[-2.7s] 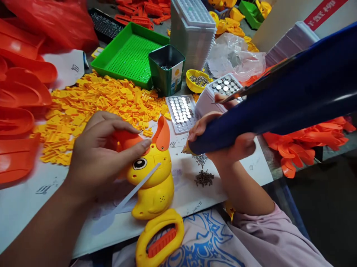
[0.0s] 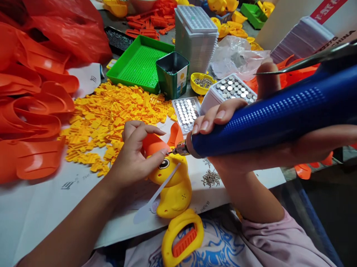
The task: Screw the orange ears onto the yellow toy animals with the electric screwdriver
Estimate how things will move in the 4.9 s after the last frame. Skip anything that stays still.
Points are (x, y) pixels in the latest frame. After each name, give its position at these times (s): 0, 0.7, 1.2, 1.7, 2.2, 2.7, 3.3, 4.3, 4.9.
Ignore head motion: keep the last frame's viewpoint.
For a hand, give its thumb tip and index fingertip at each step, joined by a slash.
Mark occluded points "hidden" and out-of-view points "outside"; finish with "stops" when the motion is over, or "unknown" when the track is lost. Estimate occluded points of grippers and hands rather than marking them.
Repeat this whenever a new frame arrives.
blue electric screwdriver: (274, 119) (274, 121) (274, 119) (266, 119) hidden (257, 126) (301, 111) (288, 88) (294, 122)
left hand: (164, 147)/(164, 135) (163, 147)/(164, 136) (162, 146)/(164, 136) (158, 143)/(164, 136) (159, 143)/(164, 138) (157, 144)/(163, 136) (160, 141)/(158, 131) (159, 139)/(161, 134) (163, 143)/(167, 139)

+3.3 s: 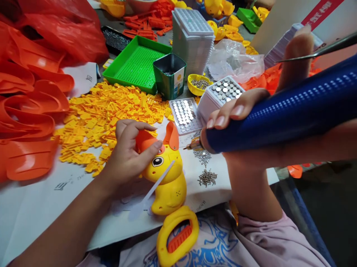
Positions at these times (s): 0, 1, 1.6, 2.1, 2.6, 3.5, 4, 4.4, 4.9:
yellow toy duck with orange ears: (168, 183) (172, 179) (172, 180) (177, 184) stops
blue electric screwdriver: (284, 113) (277, 92) (281, 123) hidden hidden (291, 112) (289, 111) stops
left hand: (157, 141)/(155, 131) (156, 140)/(158, 134) (161, 143)/(164, 139) (172, 160)/(178, 161) (171, 159)/(177, 162) (162, 142)/(164, 142) stops

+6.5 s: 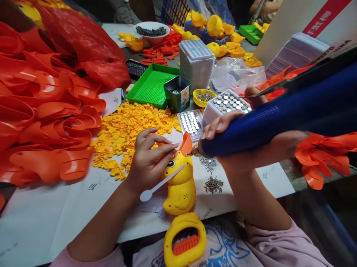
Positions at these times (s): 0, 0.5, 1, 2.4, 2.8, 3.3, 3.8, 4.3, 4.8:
blue electric screwdriver: (282, 117) (294, 135) (317, 131) outside (334, 127) (265, 127) (266, 148) (265, 132) (267, 133)
left hand: (174, 151)/(179, 150) (187, 165)/(180, 167) (193, 166)/(182, 168) (162, 151)/(146, 124) (168, 142)/(156, 130) (171, 145)/(159, 132) (170, 144)/(160, 134) (171, 143)/(162, 134) (174, 146)/(162, 134)

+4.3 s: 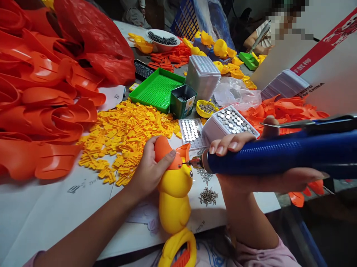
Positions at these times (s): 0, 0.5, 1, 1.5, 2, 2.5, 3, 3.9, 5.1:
yellow toy duck with orange ears: (175, 197) (176, 197) (176, 197) (176, 196) (173, 192) (174, 190) (173, 190) (175, 194) (176, 192)
blue electric screwdriver: (284, 154) (281, 153) (274, 155) (280, 150) (295, 134) (271, 132) (270, 131) (290, 134) (284, 163)
left hand: (174, 148)/(163, 138) (177, 152)/(162, 137) (177, 150)/(164, 137) (178, 150)/(166, 138) (169, 147)/(158, 131) (170, 151)/(168, 138) (168, 153)/(168, 144) (174, 166)/(179, 162) (180, 177)/(178, 150)
right hand: (339, 168)/(267, 142) (342, 177)/(283, 133) (338, 171)/(272, 132) (307, 170)/(253, 152) (265, 146)/(243, 132) (237, 141)/(229, 141) (241, 139)/(230, 137) (272, 135)/(252, 140) outside/(280, 128)

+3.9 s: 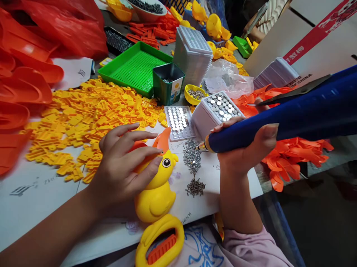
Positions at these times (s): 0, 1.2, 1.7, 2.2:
blue electric screwdriver: (287, 119) (285, 153) (269, 126) (256, 124)
left hand: (155, 159)/(161, 154) (162, 171)/(159, 140) (162, 166)/(155, 153) (167, 168)/(159, 154)

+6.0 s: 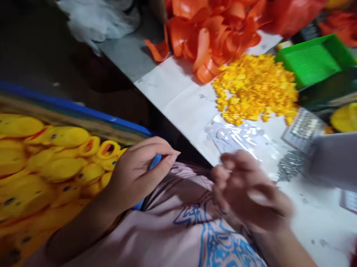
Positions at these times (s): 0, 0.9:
left hand: (173, 155)/(177, 160) (185, 154)/(192, 162)
right hand: (244, 185)/(223, 158) (204, 190)/(192, 157)

